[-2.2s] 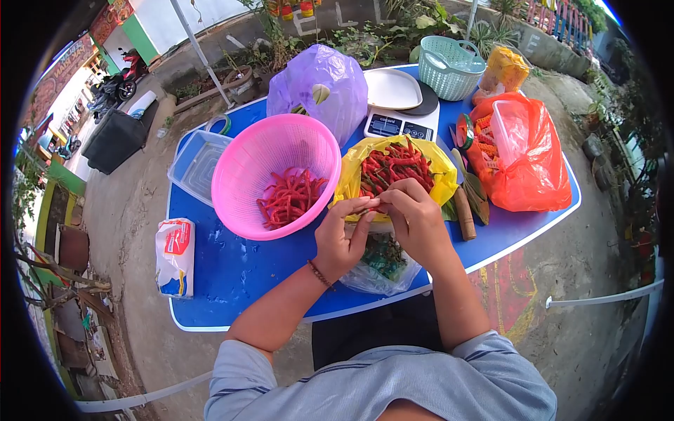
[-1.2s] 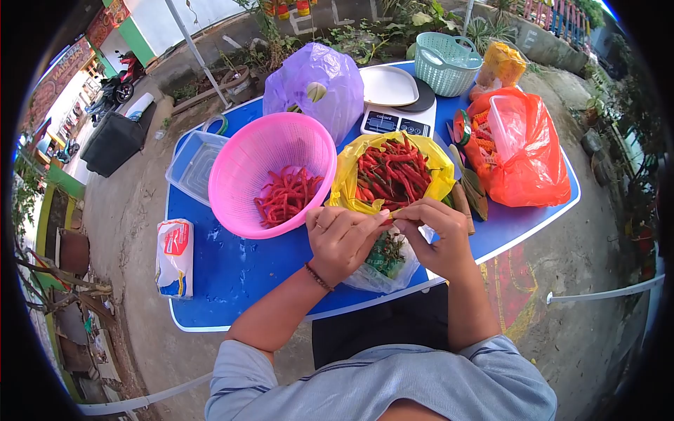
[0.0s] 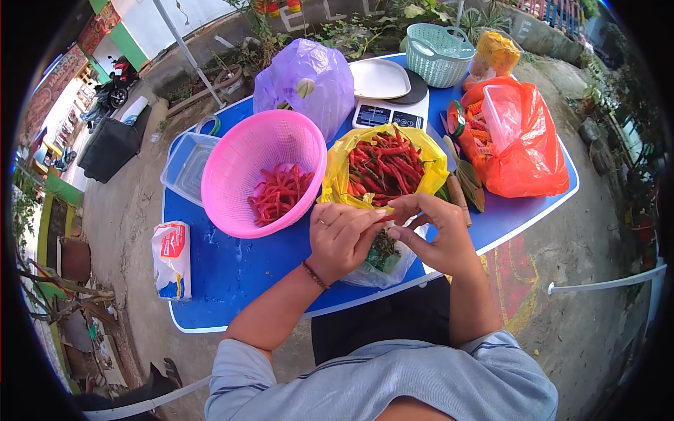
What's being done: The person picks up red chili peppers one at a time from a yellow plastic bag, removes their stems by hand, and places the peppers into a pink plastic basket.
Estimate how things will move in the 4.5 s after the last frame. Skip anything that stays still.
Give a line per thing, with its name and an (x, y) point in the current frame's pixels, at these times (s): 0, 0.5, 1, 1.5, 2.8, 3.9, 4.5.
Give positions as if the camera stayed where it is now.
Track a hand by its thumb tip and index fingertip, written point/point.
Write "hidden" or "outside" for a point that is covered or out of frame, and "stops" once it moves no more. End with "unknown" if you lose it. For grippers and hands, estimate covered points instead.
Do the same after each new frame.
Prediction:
red chili pepper: (383, 218) (372, 206) (341, 180) (298, 182) hidden hidden hidden
red chili pepper: hidden hidden hidden hidden (377, 192) (368, 209) (377, 210)
left hand: (379, 224)/(380, 214) (377, 242)/(355, 217) (377, 229)/(362, 203) (365, 219)/(344, 196) (359, 214)/(350, 178) (371, 216)/(368, 197) (374, 216)/(371, 209)
right hand: (394, 225)/(392, 211) (403, 210)/(401, 198) (372, 199)/(373, 186) (340, 181)/(332, 169) (387, 190)/(380, 178) (388, 209)/(381, 202) (391, 207)/(390, 204)

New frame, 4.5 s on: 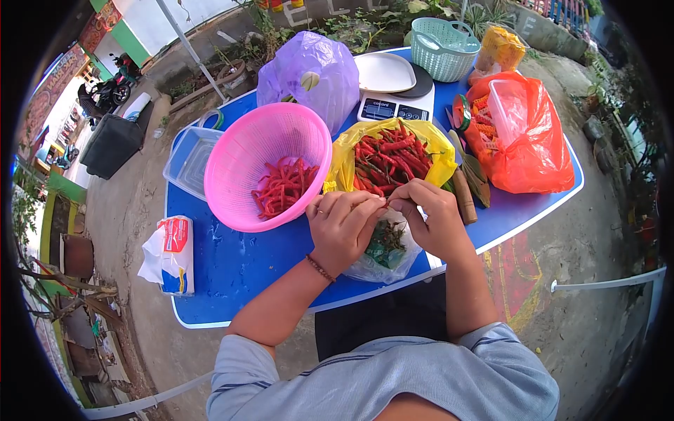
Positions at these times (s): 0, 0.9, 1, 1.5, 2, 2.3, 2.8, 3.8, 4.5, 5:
red chili pepper: (383, 204) (377, 213) (379, 215) (387, 219) (376, 210) (378, 216) (378, 185) hidden hidden hidden
dark red chili pepper: hidden hidden hidden hidden hidden hidden hidden hidden (400, 165) (371, 204)
left hand: (380, 209)/(377, 203) (383, 214)/(379, 209) (384, 217)/(379, 210) (387, 222)/(382, 217) (378, 212)/(374, 205) (383, 216)/(381, 207) (390, 233)/(381, 231) (366, 209)/(361, 177) (376, 211)/(371, 175) (377, 212)/(372, 184)
right hand: (397, 201)/(396, 198) (395, 206)/(394, 213) (394, 207)/(394, 214) (399, 215)/(399, 214) (404, 209)/(402, 199) (396, 219)/(395, 209) (396, 197)/(401, 186) (387, 182)/(384, 172) (398, 162)/(397, 153) (384, 203)/(385, 193)

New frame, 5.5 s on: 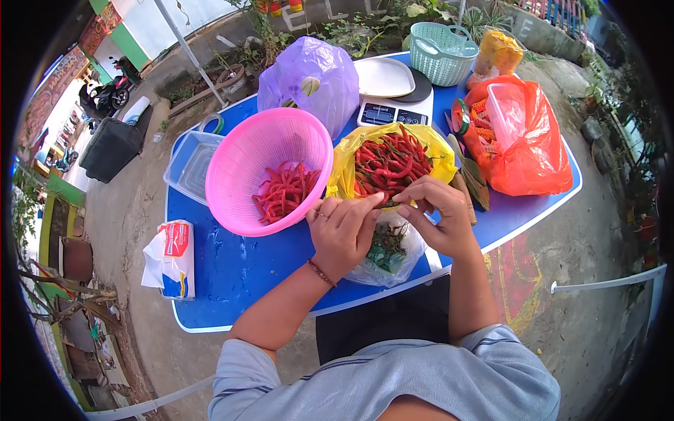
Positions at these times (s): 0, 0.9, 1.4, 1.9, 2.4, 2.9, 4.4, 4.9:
dark red chili pepper: (383, 206) (389, 209) (382, 212) (375, 215) (370, 210) (385, 203) hidden hidden
left hand: (374, 211)/(380, 198) (381, 218)/(383, 206) (380, 217)/(380, 207) (382, 218)/(376, 211) (378, 214)/(374, 201) (380, 223)/(366, 205) (377, 221)/(380, 193) (379, 216)/(363, 181)
right hand: (401, 212)/(401, 201) (404, 208)/(407, 202) (401, 208)/(402, 205) (391, 208)/(391, 216) (397, 224)/(398, 214) (408, 205)/(407, 196) (394, 182)/(389, 169) (396, 178)/(396, 166)

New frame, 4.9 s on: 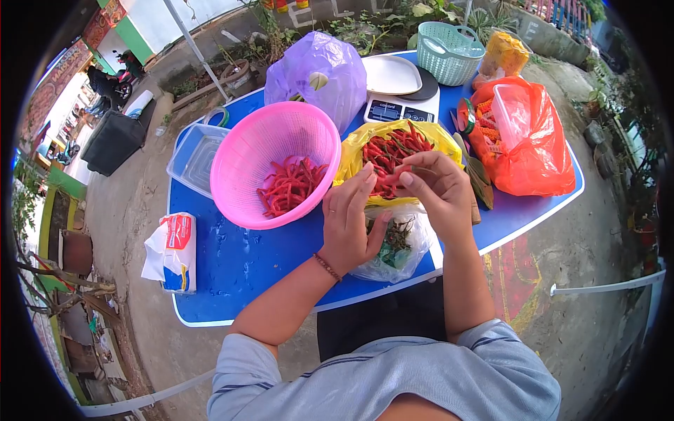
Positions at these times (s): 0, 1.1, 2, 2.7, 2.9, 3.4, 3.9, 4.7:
curved red chili pepper: (396, 175) (382, 207) (387, 209) (385, 200) (390, 194) (330, 161) hidden hidden
left hand: (386, 211)/(371, 176) (385, 210)/(385, 199) (390, 213)/(387, 199) (378, 213)/(371, 201) (379, 214)/(373, 205) (392, 227)/(375, 216) (392, 220)/(382, 205) (383, 217)/(375, 187)
right hand: (404, 174)/(404, 162) (397, 203)/(402, 202) (407, 226)/(406, 216) (408, 211)/(405, 197) (414, 198)/(412, 186) (362, 175)/(356, 156) (388, 164)/(384, 155) (394, 196)/(393, 185)

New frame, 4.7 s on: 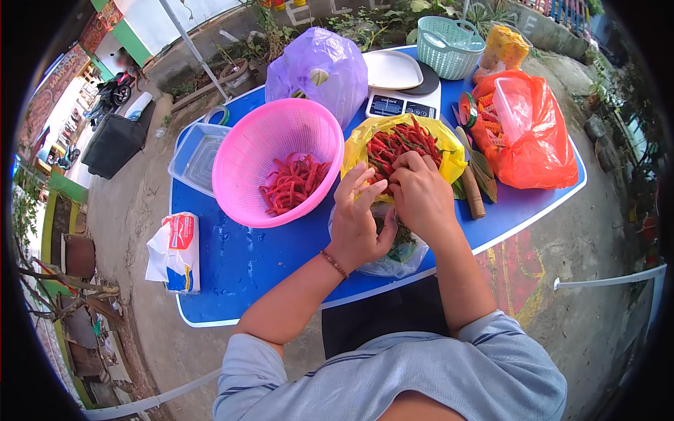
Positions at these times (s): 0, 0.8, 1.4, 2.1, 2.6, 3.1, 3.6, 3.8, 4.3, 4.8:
curved red chili pepper: hidden (386, 190) (383, 196) (380, 205) (371, 204) (390, 206) (390, 189) (357, 174) hidden hidden
left hand: (387, 212)/(379, 181) (386, 203)/(383, 175) (390, 199)/(387, 189) (391, 206)/(386, 199) (387, 205)/(383, 196) (395, 210)/(386, 195) (391, 227)/(379, 224) (384, 218)/(364, 209) (385, 218)/(376, 204) (378, 213)/(375, 177)
right hand: (398, 191)/(397, 179) (397, 191)/(395, 181) (405, 195)/(402, 186) (403, 205)/(401, 202) (406, 202)/(406, 196) (403, 210)/(405, 203) (403, 199)/(403, 187) (373, 186)/(372, 175) (386, 151)/(382, 144) (390, 191)/(385, 185)

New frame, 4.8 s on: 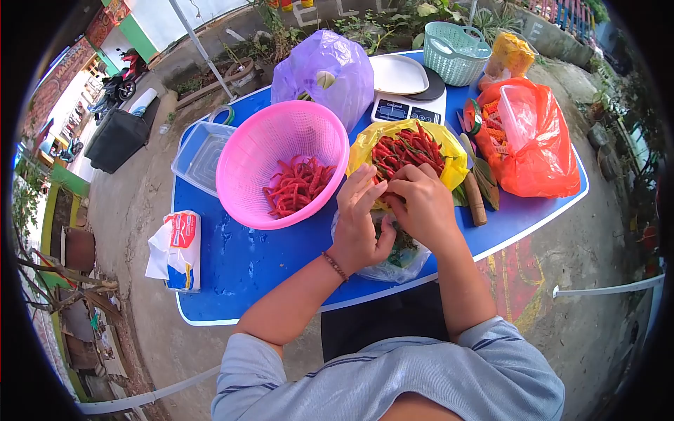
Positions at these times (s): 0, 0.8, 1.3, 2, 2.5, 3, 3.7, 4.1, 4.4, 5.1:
red chili pepper: (386, 195) (395, 209) (391, 216) (385, 204) (391, 206) (393, 204) (390, 199) (391, 204) (391, 175) hidden
left hand: (381, 218)/(380, 183) (377, 198)/(379, 181) (388, 203)/(388, 191) (391, 205)/(389, 197) (394, 208)/(394, 202) (390, 207)/(394, 200) (389, 207)/(387, 191) (397, 214)/(384, 187) (396, 227)/(368, 206) (382, 214)/(375, 178)
right hand: (394, 196)/(389, 190) (400, 214)/(402, 205) (413, 201)/(406, 188) (408, 203)/(411, 201) (406, 201)/(406, 206) (407, 201)/(409, 205) (414, 216)/(414, 203) (415, 206)/(411, 197) (411, 190)/(413, 180) (397, 174)/(394, 165)

